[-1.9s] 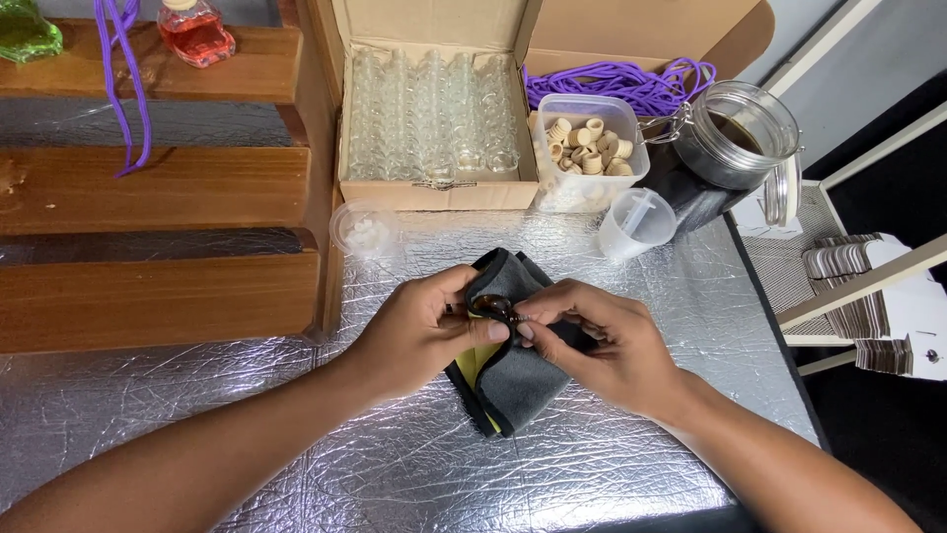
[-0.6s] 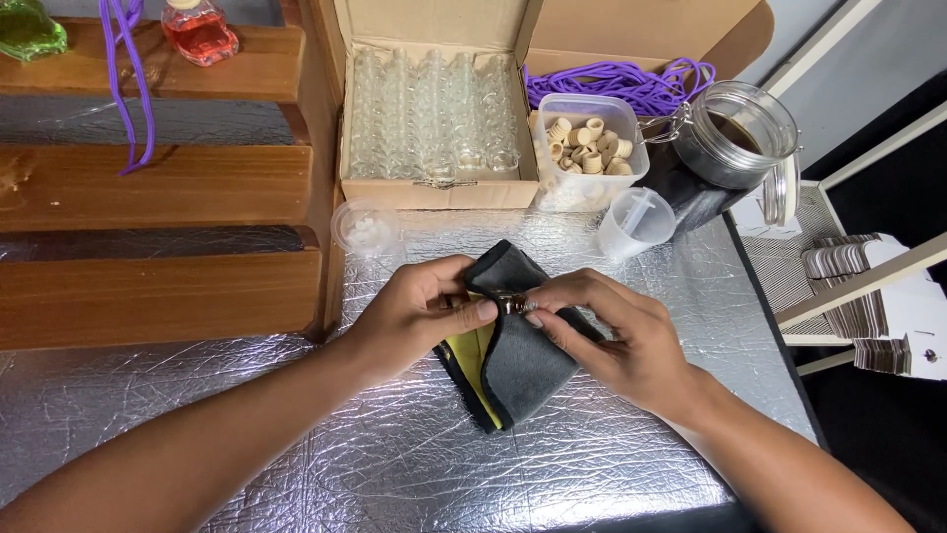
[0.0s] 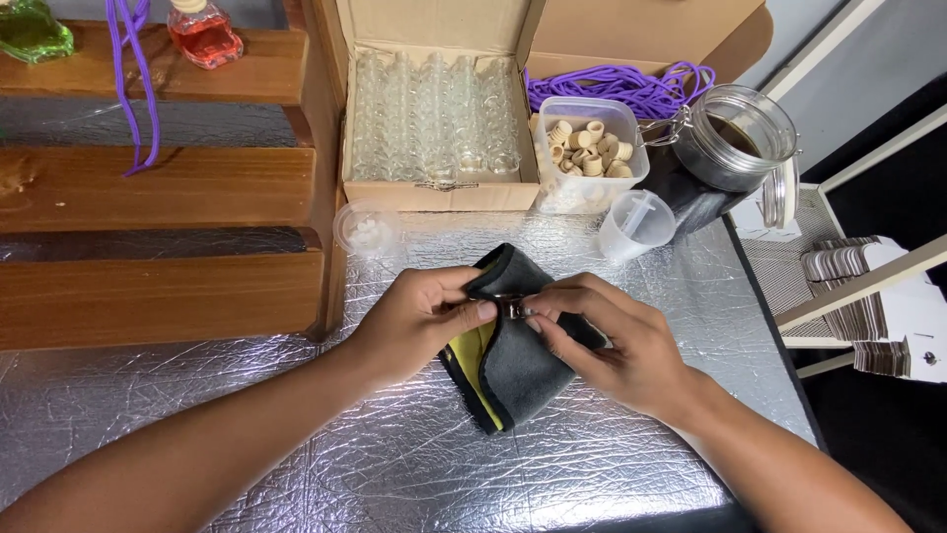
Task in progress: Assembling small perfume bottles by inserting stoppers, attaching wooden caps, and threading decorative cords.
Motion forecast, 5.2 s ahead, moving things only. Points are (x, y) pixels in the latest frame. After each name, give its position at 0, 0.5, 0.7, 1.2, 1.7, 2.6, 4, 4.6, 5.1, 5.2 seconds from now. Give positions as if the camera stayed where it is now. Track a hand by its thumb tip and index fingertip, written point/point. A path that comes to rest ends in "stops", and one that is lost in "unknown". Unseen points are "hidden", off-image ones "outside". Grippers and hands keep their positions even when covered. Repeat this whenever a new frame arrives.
left hand: (496, 308)/(512, 290) (492, 305)/(507, 286) (491, 307)/(507, 287) (492, 308)/(506, 290) (499, 314)/(511, 293) (501, 307)/(510, 290) (499, 300)/(510, 281) (501, 306)/(512, 288) (503, 315)/(516, 292) (512, 333)/(518, 299)

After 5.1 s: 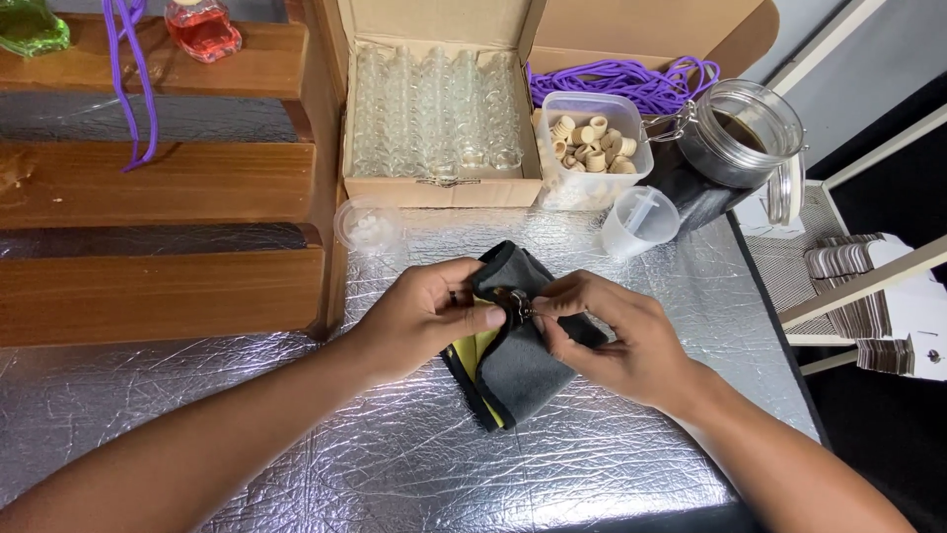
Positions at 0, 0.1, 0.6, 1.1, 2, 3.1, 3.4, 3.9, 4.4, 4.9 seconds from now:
left hand: (504, 314)/(517, 290) (513, 332)/(519, 298) (479, 313)/(497, 293) (494, 303)/(510, 296) (499, 319)/(508, 304) (507, 331)/(514, 298) (479, 301)/(495, 289) (494, 291)/(511, 280) (508, 310)/(518, 290) (498, 302)/(512, 279)
right hand: (535, 322)/(537, 317) (533, 323)/(532, 319) (533, 324)/(530, 317) (524, 339)/(518, 333) (526, 347)/(520, 341) (531, 325)/(528, 314) (528, 328)/(527, 308) (539, 313)/(529, 301) (529, 321)/(513, 310) (533, 320)/(525, 306)

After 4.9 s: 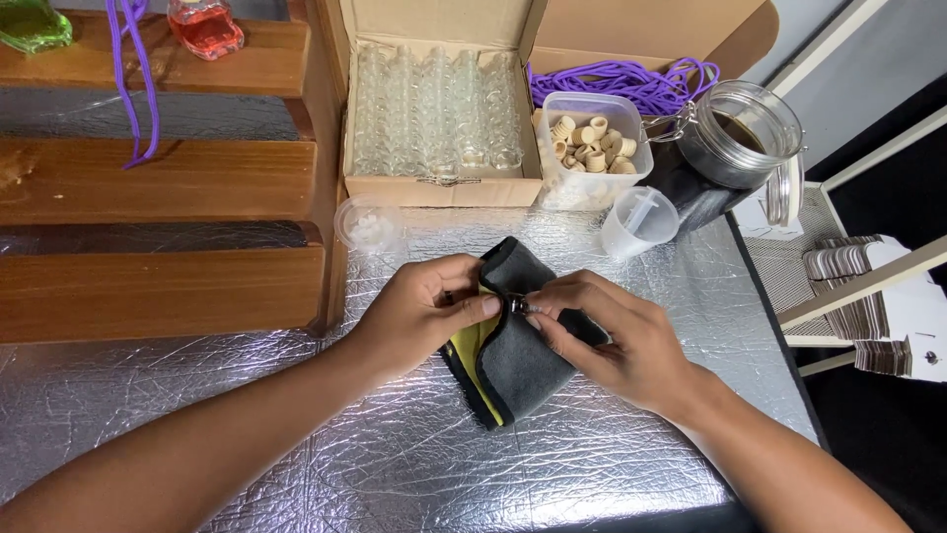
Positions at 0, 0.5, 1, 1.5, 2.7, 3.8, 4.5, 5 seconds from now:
left hand: (499, 300)/(513, 278) (501, 308)/(517, 290) (504, 317)/(516, 298) (505, 319)/(518, 305) (506, 308)/(507, 308) (497, 309)/(511, 286) (497, 299)/(504, 285) (495, 303)/(501, 291)
right hand: (534, 319)/(526, 304) (530, 324)/(521, 319) (530, 332)/(526, 336) (522, 329)/(514, 330) (524, 339)/(512, 342) (536, 327)/(525, 319) (558, 305)/(552, 289) (553, 300)/(542, 290)

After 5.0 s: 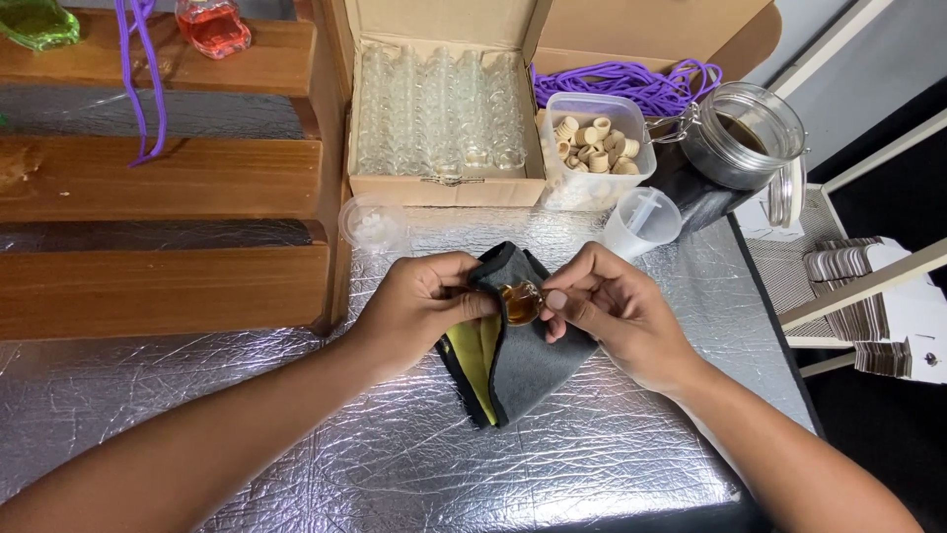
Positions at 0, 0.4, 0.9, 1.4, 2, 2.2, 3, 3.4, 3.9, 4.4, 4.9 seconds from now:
grey and yellow cloth: (513, 336) (512, 335) (514, 336) (518, 334) (513, 339) (520, 362) (533, 391) stops
small amber perfume bottle: (521, 302) (519, 301) (520, 301) (530, 286) (561, 247) (560, 248) (532, 267) (533, 268) (574, 227) stops
left hand: (498, 302)/(504, 291) (500, 290)/(510, 281) (499, 297)/(506, 285) (476, 306)/(501, 288) (516, 347)/(532, 302) (514, 374)/(544, 338) (511, 402)/(560, 371) (500, 404)/(560, 369) (485, 395)/(550, 365) (533, 433)/(560, 403) (536, 383)/(579, 352)
right hand: (555, 299)/(544, 290) (553, 306)/(547, 295) (555, 306)/(549, 295) (568, 287)/(562, 277) (580, 267)/(586, 250) (574, 261)/(577, 247) (554, 259)/(537, 239) (550, 264)/(534, 239) (573, 299)/(554, 294) (575, 383)/(562, 368) (566, 307)/(566, 311)

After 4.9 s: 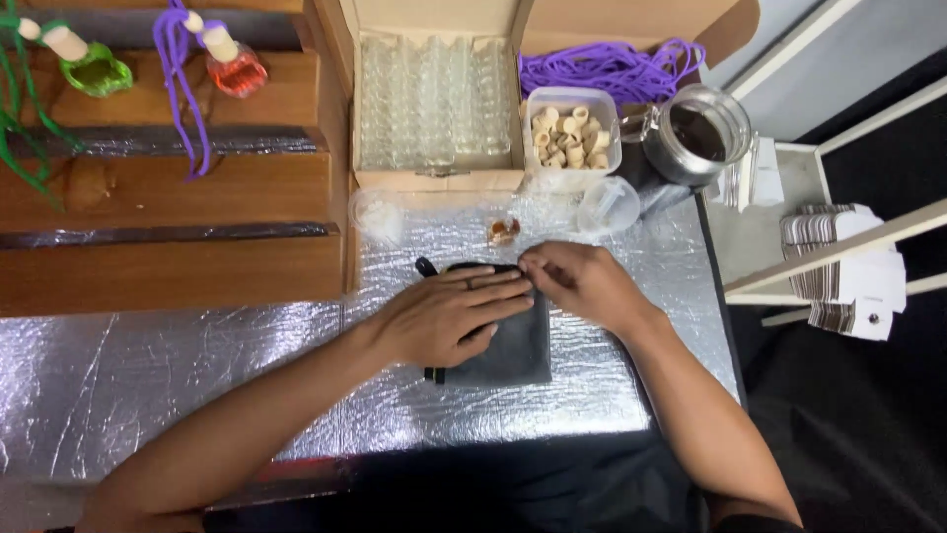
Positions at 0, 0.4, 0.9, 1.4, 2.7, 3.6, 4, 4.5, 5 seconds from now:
grey and yellow cloth: (487, 326) (447, 340) (302, 388) (281, 369) stops
small amber perfume bottle: (503, 231) (503, 231) (503, 231) (502, 201) (489, 188) (506, 215) (505, 234) (477, 169) (481, 173)
left hand: (493, 325)/(528, 301) (464, 386)/(491, 314) (322, 376)/(338, 332) (485, 172)/(495, 166) (483, 212)/(500, 185) (497, 244)/(520, 232) (501, 263)/(517, 257) (463, 200)/(475, 175) (467, 201)/(481, 177)
right hand: (520, 266)/(521, 269) (530, 226)/(526, 223) (534, 231)/(532, 229) (517, 227)/(511, 210) (512, 220)/(499, 210) (521, 206)/(505, 205) stops

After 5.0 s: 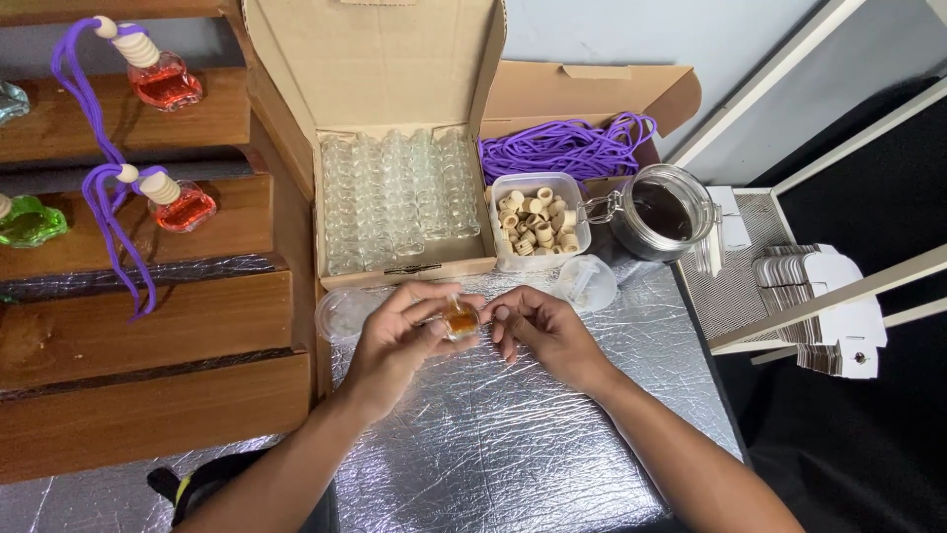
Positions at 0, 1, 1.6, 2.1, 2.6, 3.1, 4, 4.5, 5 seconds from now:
small amber perfume bottle: (460, 320) (487, 425) (488, 422) (486, 418) (478, 362) (477, 354) (465, 325) (475, 340) (481, 351)
wooden bottle cap: hidden hidden hidden hidden (536, 209) (522, 302) (534, 316) stops
left hand: (449, 323)/(462, 291) (484, 420)/(509, 403) (481, 414)/(508, 395) (476, 412)/(500, 392) (467, 367)/(486, 341) (467, 356)/(488, 333) (453, 329)/(463, 305) (463, 338)/(474, 319) (467, 351)/(479, 332)
right hand: (501, 314)/(486, 313) (545, 291)/(532, 285) (511, 206)/(521, 202) (504, 204)/(528, 203) (511, 210)/(516, 189) (522, 321)/(521, 295) (529, 342)/(528, 303) (529, 341)/(528, 296) (537, 335)/(533, 292)

